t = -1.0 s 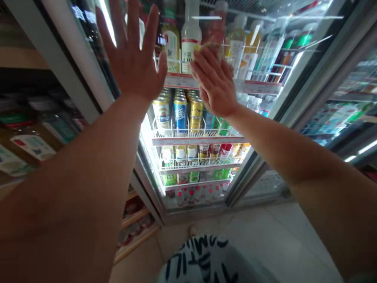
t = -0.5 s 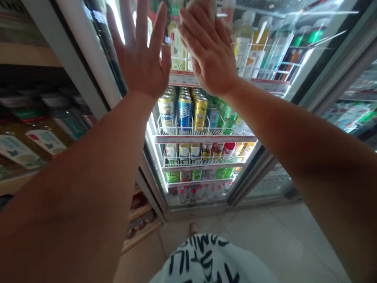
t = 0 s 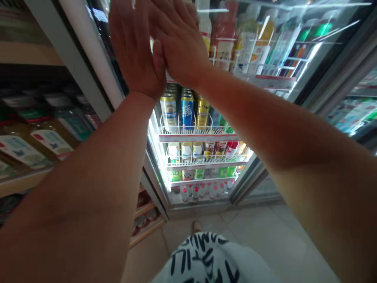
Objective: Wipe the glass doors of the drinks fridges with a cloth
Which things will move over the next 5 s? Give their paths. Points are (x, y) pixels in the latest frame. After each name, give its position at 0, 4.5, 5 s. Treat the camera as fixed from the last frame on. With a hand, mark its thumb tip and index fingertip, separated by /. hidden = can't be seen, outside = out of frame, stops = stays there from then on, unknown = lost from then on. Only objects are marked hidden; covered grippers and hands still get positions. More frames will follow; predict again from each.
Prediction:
left hand: (161, 47)/outside (176, 68)/(155, 33) (176, 66)/(153, 46)

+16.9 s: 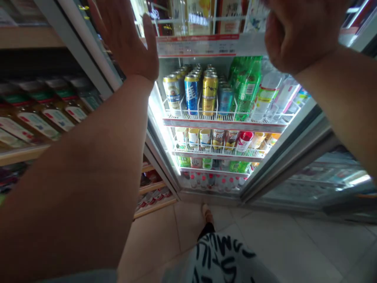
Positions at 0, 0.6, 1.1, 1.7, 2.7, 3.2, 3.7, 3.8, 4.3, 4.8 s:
crumpled off-white cloth: hidden (262, 4) outside (178, 22) (192, 74) (193, 56) (205, 74) (208, 76) (224, 87) (224, 90)
left hand: (144, 16)/outside (147, 21)/outside (146, 22)/outside (147, 30)/outside (146, 29)/outside (204, 101)/(203, 59) (220, 91)/(220, 64) (223, 93)/(222, 69) (237, 101)/(238, 80) (227, 104)/(241, 89)
right hand: (278, 17)/(274, 43) (255, 47)/(241, 23) (245, 31)/outside (184, 64)/(158, 13) (199, 93)/(183, 67) (199, 100)/(214, 55) (245, 97)/(262, 68) (245, 97)/(260, 69) (245, 98)/(259, 70) (246, 97)/(255, 73)

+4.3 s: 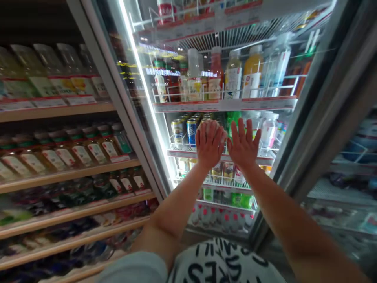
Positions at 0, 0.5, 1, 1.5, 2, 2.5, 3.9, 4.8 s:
crumpled off-white cloth: (211, 131) (211, 133) (188, 122) (194, 109) (195, 127) (181, 119) (144, 110) (168, 119)
left hand: (221, 141)/(220, 127) (214, 143)/(223, 133) (197, 133)/(199, 120) (204, 120)/(208, 105) (200, 133)/(205, 122) (191, 127)/(194, 114) (161, 118)/(151, 105) (180, 126)/(177, 112)
right hand: (227, 139)/(232, 122) (228, 138)/(232, 123) (227, 125)/(230, 109) (221, 118)/(226, 99) stops

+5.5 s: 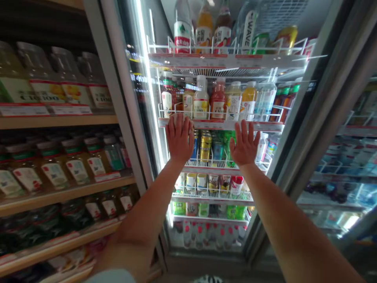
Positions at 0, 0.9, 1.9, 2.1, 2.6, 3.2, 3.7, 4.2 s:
crumpled off-white cloth: (180, 125) (180, 122) (159, 134) (169, 137) (213, 142) (201, 128) (217, 138) (216, 153)
left hand: (195, 134)/(192, 119) (193, 134)/(194, 121) (173, 140)/(166, 126) (183, 141)/(176, 127) (223, 152)/(224, 139) (213, 136)/(208, 121) (229, 145)/(228, 129) (183, 145)/(179, 129)
right hand: (231, 138)/(236, 123) (231, 139)/(236, 124) (231, 139)/(235, 124) (231, 139)/(235, 124) (233, 140)/(235, 126) (235, 141)/(234, 127) (232, 146)/(238, 131) (211, 164)/(212, 153)

